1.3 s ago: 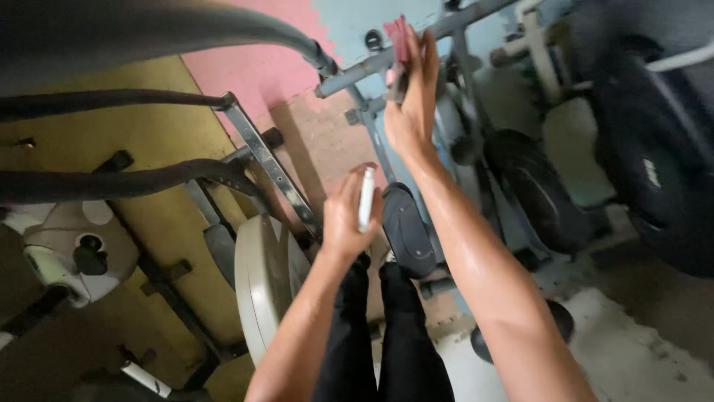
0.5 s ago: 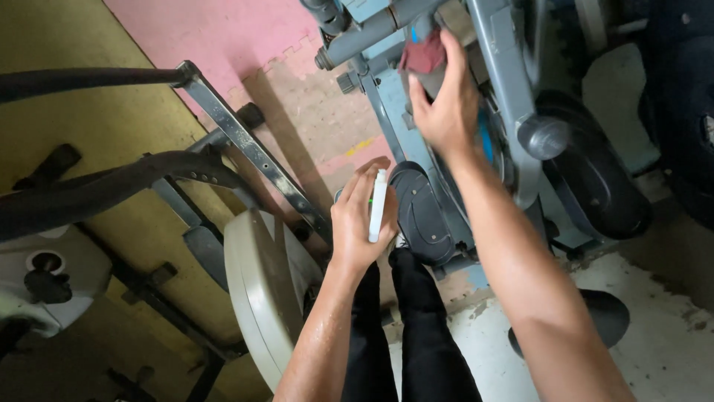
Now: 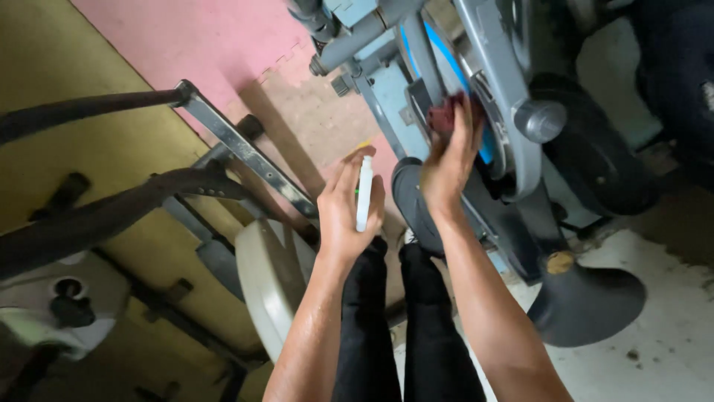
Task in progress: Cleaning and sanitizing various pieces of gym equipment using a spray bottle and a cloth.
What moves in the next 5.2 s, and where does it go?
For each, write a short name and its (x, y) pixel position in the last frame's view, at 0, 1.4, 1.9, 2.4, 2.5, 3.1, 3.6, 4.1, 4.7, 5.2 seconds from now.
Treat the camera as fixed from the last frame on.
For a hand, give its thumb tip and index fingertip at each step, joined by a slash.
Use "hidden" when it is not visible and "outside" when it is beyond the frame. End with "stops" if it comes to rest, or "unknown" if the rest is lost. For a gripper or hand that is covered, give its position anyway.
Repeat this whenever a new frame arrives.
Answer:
green spray bottle with white nozzle: (361, 199) (313, 169) (314, 164) (308, 174) (311, 175) (308, 176) (329, 176) (347, 175) (389, 176) (391, 202)
dark red cloth: (444, 118) (349, 40) (362, 67) (340, 69) (348, 68) (373, 137) (357, 120) (374, 127) (408, 161) (404, 166)
left hand: (373, 181)/(367, 150) (322, 161)/(315, 136) (324, 162)/(317, 132) (320, 165)/(307, 141) (323, 167)/(309, 143) (320, 166)/(308, 146) (342, 167)/(331, 146) (360, 168)/(353, 144) (394, 168)/(389, 151) (398, 193)/(392, 180)
right hand: (437, 138)/(463, 100) (352, 57)/(352, 34) (358, 78)/(365, 52) (354, 77)/(331, 64) (360, 83)/(342, 52) (370, 156)/(374, 127) (361, 131)/(357, 103) (377, 134)/(380, 110) (408, 168)/(405, 150) (399, 175)/(409, 158)

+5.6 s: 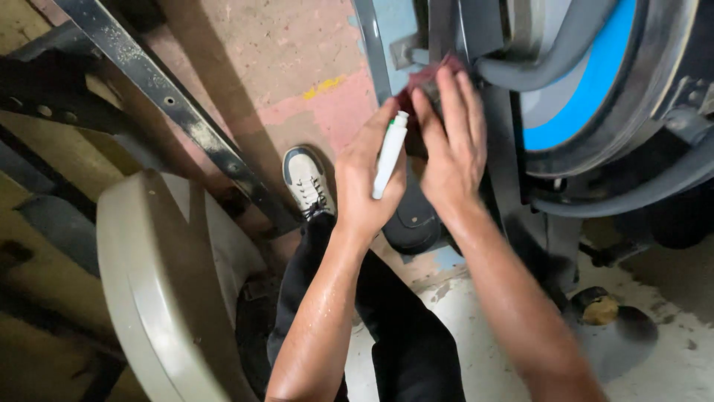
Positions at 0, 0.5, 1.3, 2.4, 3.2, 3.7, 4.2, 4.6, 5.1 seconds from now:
green spray bottle with white nozzle: (384, 163) (336, 159) (355, 140) (450, 208) (554, 293) (586, 249) (592, 218) (575, 268) (548, 294)
dark red cloth: (431, 85) outside (483, 12) (509, 146) (554, 249) (554, 234) (554, 248) (537, 297) (514, 285)
left hand: (396, 150)/(392, 101) (359, 145)/(353, 97) (384, 129)/(380, 84) (465, 196)/(479, 164) (570, 282)/(588, 253) (590, 262)/(621, 239) (589, 241)/(605, 228) (569, 277)/(583, 269) (544, 299)/(558, 294)
right hand: (420, 127)/(417, 95) (428, 7)/outside (453, 44)/outside (483, 175)/(486, 139) (512, 279)/(530, 243) (524, 226)/(572, 230) (536, 224)/(572, 231) (530, 282)/(558, 277) (490, 270)/(490, 251)

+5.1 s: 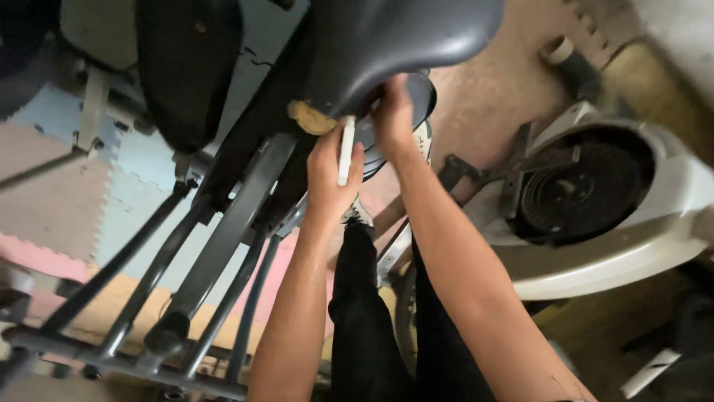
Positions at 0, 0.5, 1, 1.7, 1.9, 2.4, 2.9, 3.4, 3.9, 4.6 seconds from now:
green spray bottle with white nozzle: (346, 162) (380, 155) (404, 132) (423, 145) (414, 150) (401, 150) (386, 170) (381, 172) (376, 180) (382, 170)
dark red cloth: (380, 90) (389, 78) (404, 46) (422, 8) outside (399, 46) (372, 93) (379, 60) (374, 71) (363, 93)
left hand: (356, 144)/(347, 118) (387, 134)/(383, 110) (411, 106)/(410, 85) (434, 91)/(428, 75) (426, 97)/(417, 96) (405, 130)/(405, 113) (388, 148)/(392, 129) (384, 157)/(389, 136) (379, 161)/(384, 141) (388, 150)/(392, 134)
right hand: (391, 73)/(377, 64) (382, 85)/(392, 64) outside outside (441, 3)/outside outside (382, 95)/(380, 79) (387, 70)/(378, 58) (389, 67)/(380, 57) (370, 97)/(367, 85)

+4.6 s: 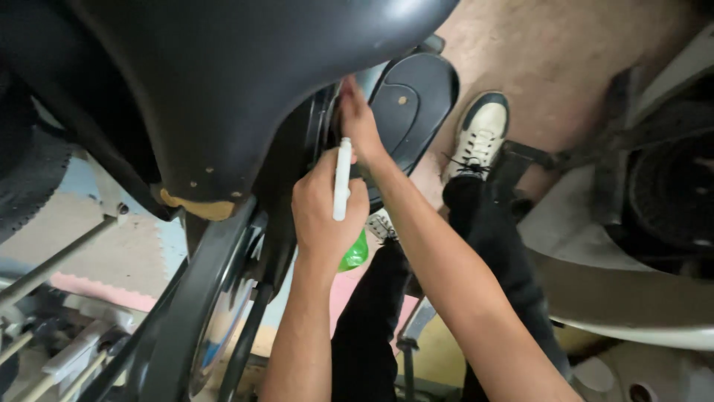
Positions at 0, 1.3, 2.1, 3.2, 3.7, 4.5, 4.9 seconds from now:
green spray bottle with white nozzle: (346, 208) (394, 167) (336, 263) (327, 279) (356, 244) (371, 247) (374, 259)
dark red cloth: (345, 89) hidden (375, 106) hidden (436, 61) (445, 99) (393, 105)
left hand: (350, 177)/(351, 152) (401, 132)/(400, 100) (336, 239)/(335, 231) (323, 257)/(321, 251) (358, 226)/(352, 207) (371, 223)/(368, 218) (375, 239)/(372, 222)
right hand: (352, 92)/(349, 77) (429, 30)/(425, 7) (387, 109)/(368, 88) (372, 168)/(368, 145) (438, 72)/(442, 55) (437, 116)/(452, 94) (401, 133)/(387, 110)

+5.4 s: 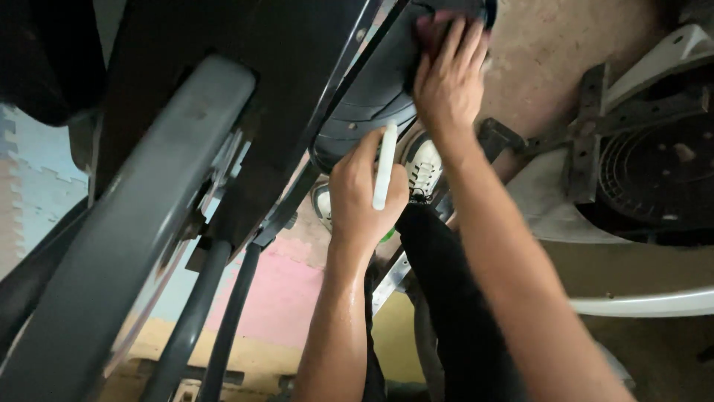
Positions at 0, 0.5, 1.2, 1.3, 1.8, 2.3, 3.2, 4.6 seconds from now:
green spray bottle with white nozzle: (383, 185) (386, 172) (378, 175) (378, 172) (366, 178) (362, 185) (357, 198) (299, 272)
dark red cloth: (444, 31) (443, 11) (437, 69) (402, 108) (422, 48) (404, 49) (408, 62) (341, 151)
left hand: (388, 165)/(387, 130) (393, 157)/(392, 120) (384, 154)/(386, 126) (383, 154)/(385, 126) (370, 162)/(367, 131) (368, 167)/(368, 141) (365, 178)/(363, 158) (298, 237)/(291, 225)
right hand: (421, 62)/(454, 21) (444, 33)/outside (443, 97)/(439, 58) (416, 126)/(409, 95) (425, 75)/(420, 37) (401, 82)/(392, 45) (417, 94)/(403, 71) (342, 164)/(334, 149)

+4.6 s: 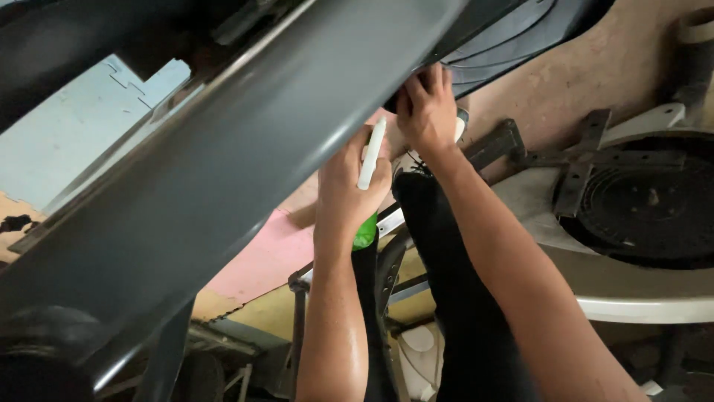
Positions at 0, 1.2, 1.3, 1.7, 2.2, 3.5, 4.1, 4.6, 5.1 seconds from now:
green spray bottle with white nozzle: (367, 182) (362, 180) (360, 182) (359, 181) (390, 167) (583, 85) (652, 87) outside outside
dark red cloth: (415, 80) (412, 95) (437, 95) (409, 115) (449, 105) outside outside (641, 22) outside
left hand: (383, 142)/(378, 127) (378, 144)/(375, 116) (375, 142)/(370, 123) (370, 145)/(371, 133) (398, 142)/(403, 128) (603, 65)/(610, 49) (666, 63)/(689, 37) outside outside
right hand: (407, 95)/(410, 75) (420, 117)/(414, 99) (436, 123)/(430, 106) (410, 116)/(405, 98) (475, 96)/(464, 93) outside (614, 10)/outside (646, 28)/(642, 23) outside

